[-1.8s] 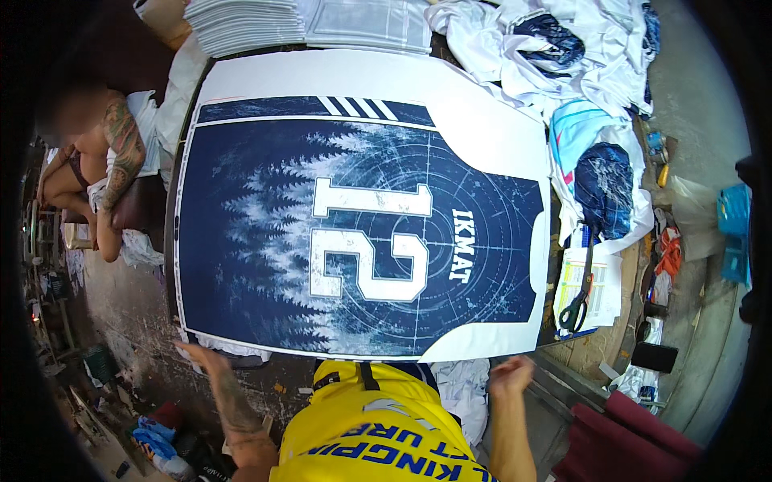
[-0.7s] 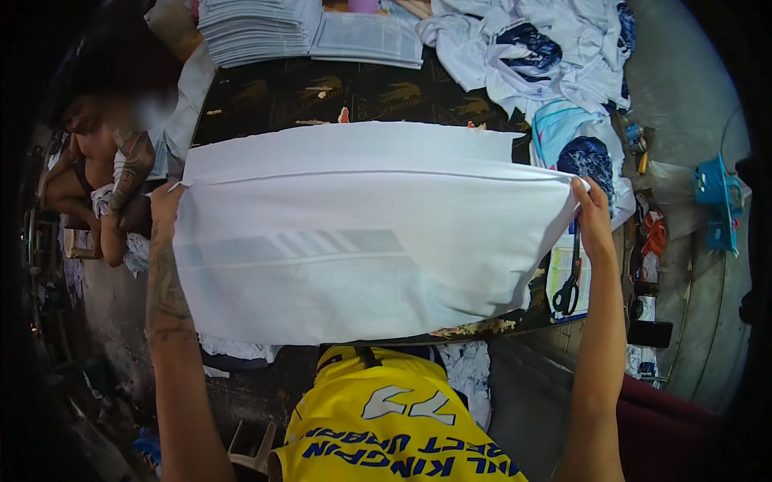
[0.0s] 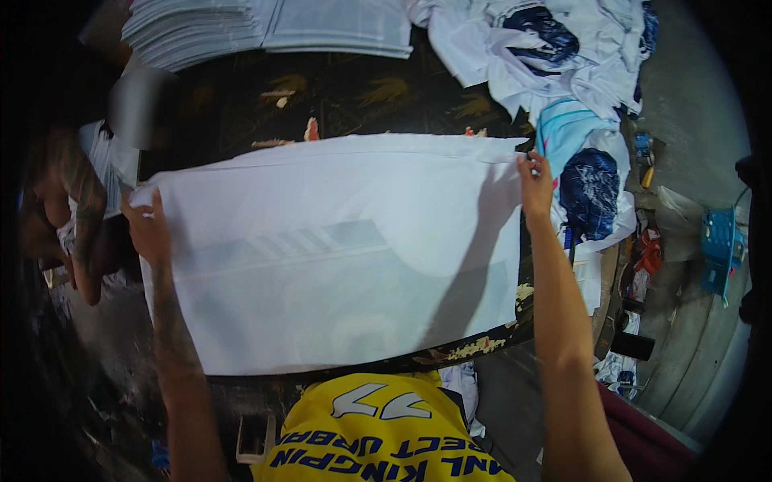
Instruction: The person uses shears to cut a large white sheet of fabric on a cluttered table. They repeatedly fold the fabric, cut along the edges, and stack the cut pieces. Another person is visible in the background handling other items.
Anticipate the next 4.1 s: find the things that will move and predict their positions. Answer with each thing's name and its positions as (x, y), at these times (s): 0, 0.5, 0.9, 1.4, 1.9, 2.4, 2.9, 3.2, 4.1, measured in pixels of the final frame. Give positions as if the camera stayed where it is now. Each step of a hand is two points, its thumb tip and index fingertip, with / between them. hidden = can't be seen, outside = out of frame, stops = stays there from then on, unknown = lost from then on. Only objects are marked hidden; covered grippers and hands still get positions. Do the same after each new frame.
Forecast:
navy and white jersey fabric panel printed IKMAT 12: (344, 251) (347, 242) (342, 242) (317, 252) (324, 246) stops
left hand: (158, 197)/(136, 191) (396, 239)/(403, 207) (443, 219)/(437, 179) (186, 217)/(177, 198) (156, 256)/(144, 246) (171, 299)/(148, 289) (157, 207)/(153, 200) (171, 306)/(160, 298) unknown
right hand: (518, 160)/(527, 160) (488, 314)/(495, 315) (505, 313)/(507, 319) (470, 197)/(460, 166) (491, 250)/(495, 223) (493, 292)/(505, 267) (521, 107)/(526, 116) (550, 65)/(551, 78) unknown

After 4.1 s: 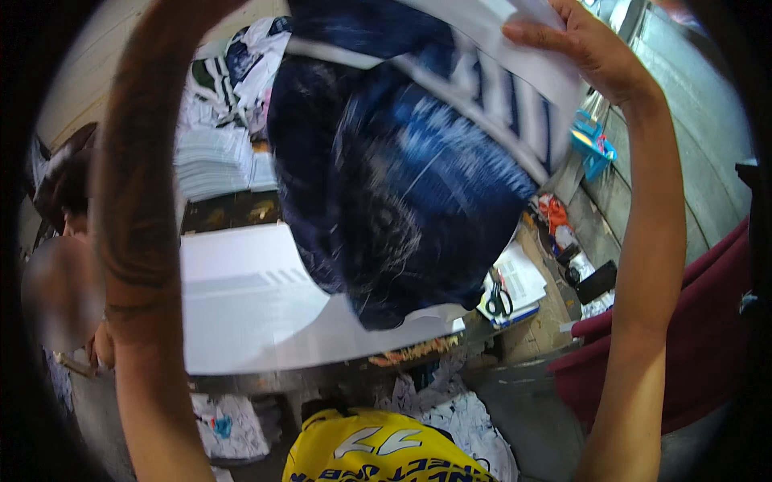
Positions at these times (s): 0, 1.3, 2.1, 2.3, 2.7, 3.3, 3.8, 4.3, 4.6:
navy and white jersey fabric panel printed PHANTOM: (404, 157) (302, 315) (298, 327) (293, 325) (314, 354) (321, 349) (315, 315) stops
left hand: outside (108, 301)/(105, 296) (175, 252)/(172, 248) (180, 294)/(170, 290) (196, 429)/(192, 438) (215, 462)/(214, 460) (181, 277)/(179, 283) (199, 259)/(193, 261) (204, 254)/(194, 245)
right hand: (497, 27)/(496, 32) (509, 220)/(510, 220) (431, 228)/(439, 226) (437, 262)/(441, 247) (470, 386)/(468, 384) (468, 416)/(471, 406) (459, 244)/(466, 253) (436, 239)/(442, 250) (429, 237)/(437, 239)

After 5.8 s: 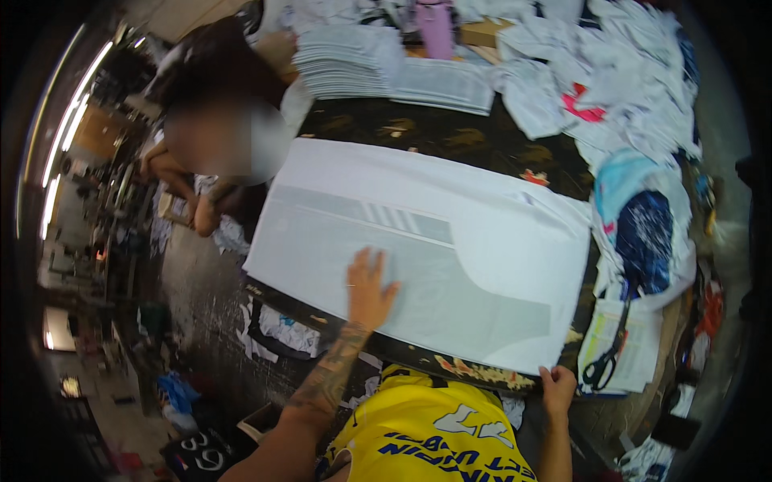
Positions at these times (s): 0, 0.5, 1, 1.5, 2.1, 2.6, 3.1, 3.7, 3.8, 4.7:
navy and white jersey fabric panel printed PHANTOM: (416, 253) (404, 251) (420, 251) (412, 247) (437, 250) (447, 259) (454, 265) (448, 264) (450, 263) (420, 256)
left hand: (398, 284)/(379, 252) (258, 245)/(252, 237) (293, 180)/(286, 167) (253, 266)/(250, 266) (278, 261)/(270, 253) (562, 256)/(579, 253) (558, 266)/(574, 248) (370, 330)/(373, 326) (372, 329)/(375, 325) (499, 297)/(508, 270)
right hand: (543, 369)/(553, 379) (571, 374)/(576, 384) (574, 381)/(578, 391) (591, 368)/(593, 379) (572, 369)/(575, 371) (505, 375)/(511, 366) (547, 370)/(549, 383) (544, 367)/(545, 380) (544, 366)/(545, 378) (553, 370)/(570, 360)

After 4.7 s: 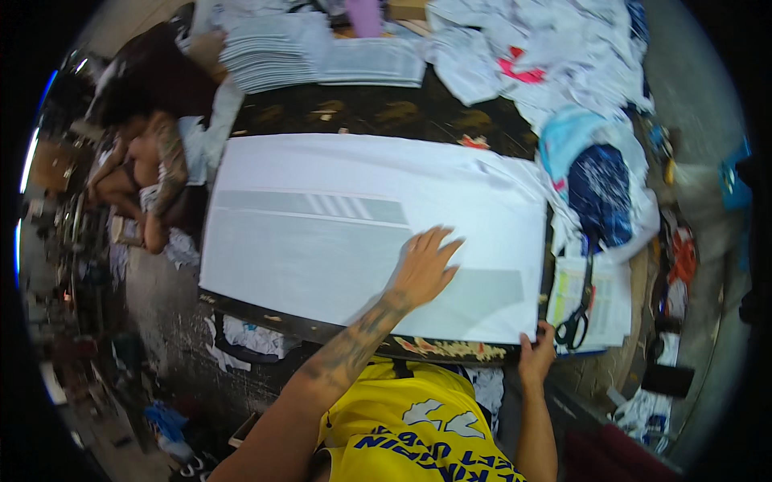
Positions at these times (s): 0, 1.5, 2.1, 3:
navy and white jersey fabric panel printed PHANTOM: (368, 239) (314, 239) (349, 235) (424, 254)
left hand: (452, 269)/(458, 240) (212, 287)/(205, 287) (248, 209)/(234, 189) (442, 339)/(448, 327)
right hand: (523, 336)/(540, 323) (444, 323)/(442, 338) (466, 359)/(475, 371) (525, 343)/(527, 352)

